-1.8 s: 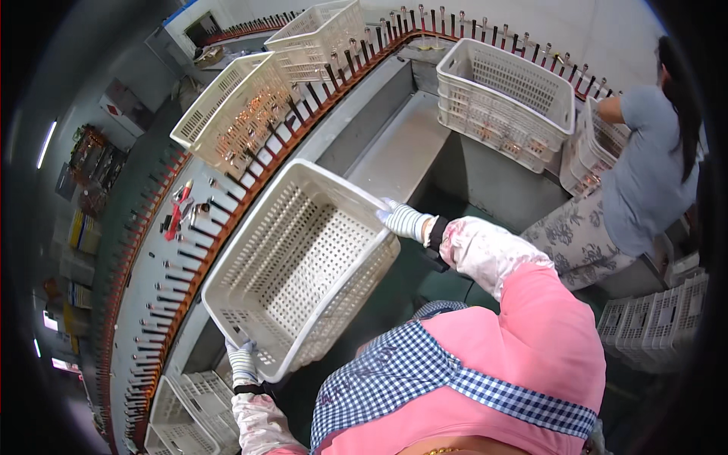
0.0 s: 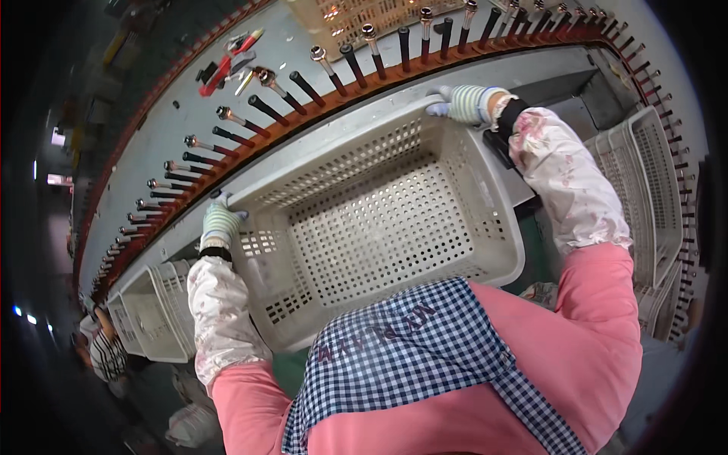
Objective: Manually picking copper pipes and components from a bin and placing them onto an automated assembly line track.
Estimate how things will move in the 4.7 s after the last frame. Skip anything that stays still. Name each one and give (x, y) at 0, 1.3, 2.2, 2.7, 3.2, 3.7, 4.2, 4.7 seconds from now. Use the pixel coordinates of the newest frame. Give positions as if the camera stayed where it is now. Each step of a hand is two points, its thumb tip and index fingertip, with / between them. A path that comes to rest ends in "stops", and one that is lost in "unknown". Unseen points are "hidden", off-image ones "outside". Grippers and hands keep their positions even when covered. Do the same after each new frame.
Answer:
white perforated plastic crate: (370, 227) (378, 228) (375, 213) stops
left hand: (244, 213)/(229, 193) (235, 179)/(244, 155) (284, 185)/(284, 169) (281, 184)/(283, 166) (285, 189)/(270, 165) (286, 186)/(272, 160) (289, 186)/(266, 152) (289, 191)/(267, 158)
right hand: (427, 110)/(433, 95) (432, 124)/(435, 100) outside (272, 45)/(265, 29) (460, 132)/(465, 96) (467, 117)/(475, 93) (465, 110)/(475, 83) (468, 115)/(470, 86)

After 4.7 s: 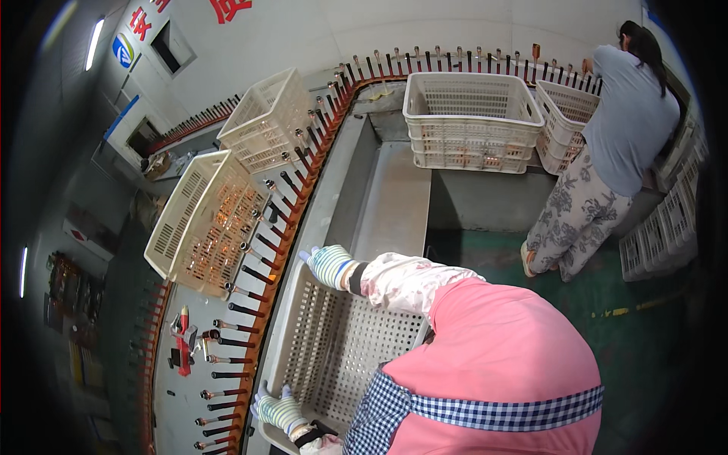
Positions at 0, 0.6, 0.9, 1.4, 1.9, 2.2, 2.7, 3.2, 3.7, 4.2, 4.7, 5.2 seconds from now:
left hand: (289, 391)/(263, 385) (291, 380)/(271, 378) (294, 379)/(274, 378) (291, 388)/(272, 387) (302, 378)/(285, 378) (304, 375)/(285, 376) (303, 376)/(284, 377) (304, 376)/(286, 376) (299, 372)/(282, 372) (282, 378)/(263, 377) stops
right hand: (319, 267)/(304, 250) (317, 264)/(309, 250) (324, 273)/(308, 253) (315, 278)/(297, 256) (336, 262)/(318, 242) (337, 261)/(319, 242) (338, 263)/(320, 244) (336, 265)/(318, 246) (325, 272)/(313, 257) (316, 280)/(303, 257) stops

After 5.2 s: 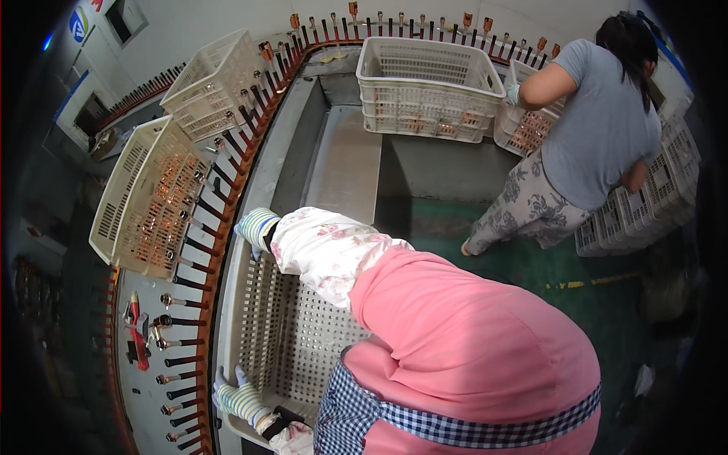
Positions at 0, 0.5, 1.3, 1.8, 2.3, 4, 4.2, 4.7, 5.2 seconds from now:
shiny copper cylinder: (266, 51) (266, 51) (266, 51) (266, 51) (137, 250) (230, 314) (229, 313) (229, 302) (308, 252)
shiny copper cylinder: (295, 22) (295, 22) (295, 22) (295, 22) (295, 22) (295, 22) (295, 22) (295, 22) (174, 225)
left hand: (237, 370)/(219, 373) (242, 376)/(223, 375) (248, 377)/(228, 377) (248, 375)/(228, 375) (254, 375)/(233, 376) (253, 376)/(234, 376) (254, 376)/(235, 377) (247, 383)/(207, 381) (148, 367)/(142, 361)
right hand: (260, 256)/(245, 231) (267, 265)/(250, 237) (267, 263)/(250, 236) (257, 273)/(244, 243) (167, 229)/(171, 205) (246, 261)/(254, 294) (251, 269)/(251, 292) (255, 261)/(244, 283) (317, 225)/(296, 253)

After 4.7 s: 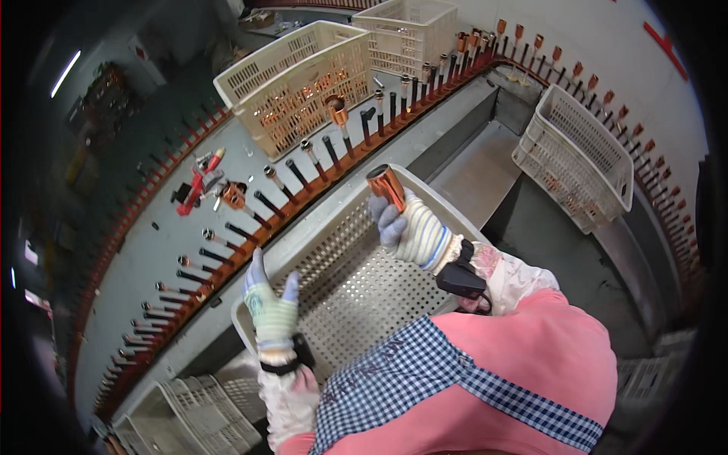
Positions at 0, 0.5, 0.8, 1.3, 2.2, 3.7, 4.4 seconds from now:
shiny copper cylinder: (387, 187) (456, 202) (503, 212) (510, 176) (409, 240) (340, 279) hidden
shiny copper cylinder: (233, 196) (233, 184) (233, 179) (243, 303) (301, 352) (356, 339) (356, 339)
shiny copper cylinder: (337, 109) (337, 109) (337, 109) (337, 109) (337, 109) (275, 265) (299, 270)
shiny copper cylinder: hidden hidden (520, 43) (520, 43) (520, 43) (345, 228) (346, 237)
left hand: (293, 275)/(255, 249) (195, 203)/(191, 195) (229, 175)/(219, 148) (250, 287)/(246, 286) (316, 380)/(298, 348) (285, 265)/(273, 254) (321, 288)/(297, 259)
right hand: (397, 178)/(379, 187) (475, 184)/(447, 193) (531, 197)/(505, 208) (516, 197)/(530, 159) (413, 288)/(429, 208) (339, 243)/(327, 209) (346, 263)/(325, 223)

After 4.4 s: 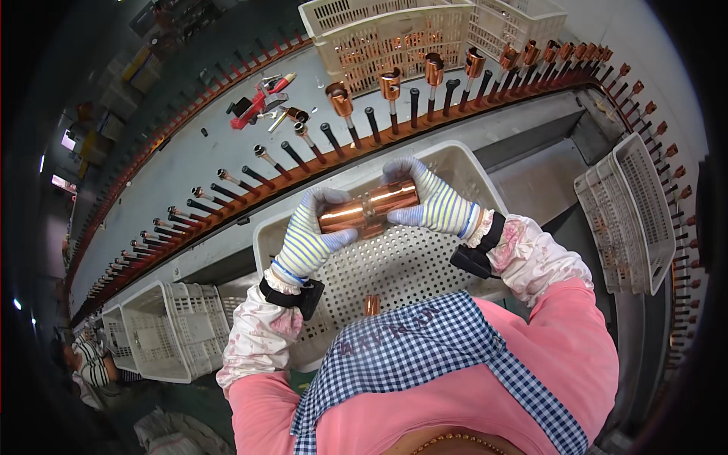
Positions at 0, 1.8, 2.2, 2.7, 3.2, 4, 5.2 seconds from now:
shiny copper cylinder: (392, 199) (416, 221) (416, 221) (416, 221) hidden hidden hidden
shiny copper cylinder: (390, 84) (400, 194) (396, 174) (394, 172) (396, 223) hidden hidden
shiny copper cylinder: (433, 68) (433, 68) (433, 68) (357, 280) hidden hidden hidden
shiny copper cylinder: (473, 61) (473, 61) (473, 61) (473, 61) (306, 110) hidden hidden
left hand: (357, 241)/(343, 204) (329, 192)/(317, 164) (346, 121)/(314, 67) (362, 269)/(364, 239) (327, 128)/(317, 95) (299, 163)/(256, 117) (346, 116)/(305, 65)
right hand: (391, 225)/(383, 179) (398, 220)/(396, 186) (395, 195)/(391, 166) (393, 193)/(386, 166) (411, 245)/(388, 220) (353, 108)/(338, 71) (418, 62)/(414, 41)

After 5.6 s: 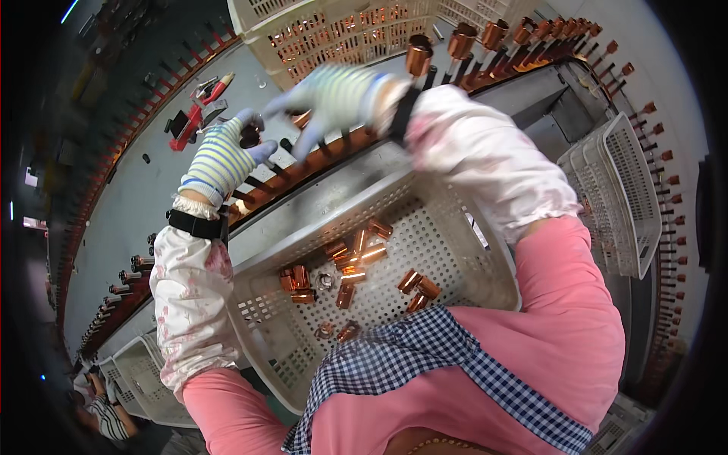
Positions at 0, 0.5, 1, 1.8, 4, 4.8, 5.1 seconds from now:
shiny copper cylinder: (248, 132) (341, 359) hidden hidden hidden hidden hidden
shiny copper cylinder: (300, 116) (386, 303) hidden hidden hidden hidden hidden
shiny copper cylinder: (364, 87) (364, 87) (247, 150) hidden hidden hidden hidden
shiny copper cylinder: (419, 55) (419, 55) (419, 55) (359, 234) hidden hidden hidden
left hand: (270, 147)/(258, 126) (353, 363)/(345, 338) (286, 159)/(232, 104) (260, 236)/(249, 225) (232, 277)/(221, 262) (294, 356)/(296, 305) (188, 223)/(135, 186)
right hand: (303, 159)/(270, 109) (390, 321)/(368, 288) (438, 33)/(436, 17) (339, 274)/(332, 249) (334, 344)/(324, 343) (315, 270)/(316, 232) (315, 271)/(314, 228)

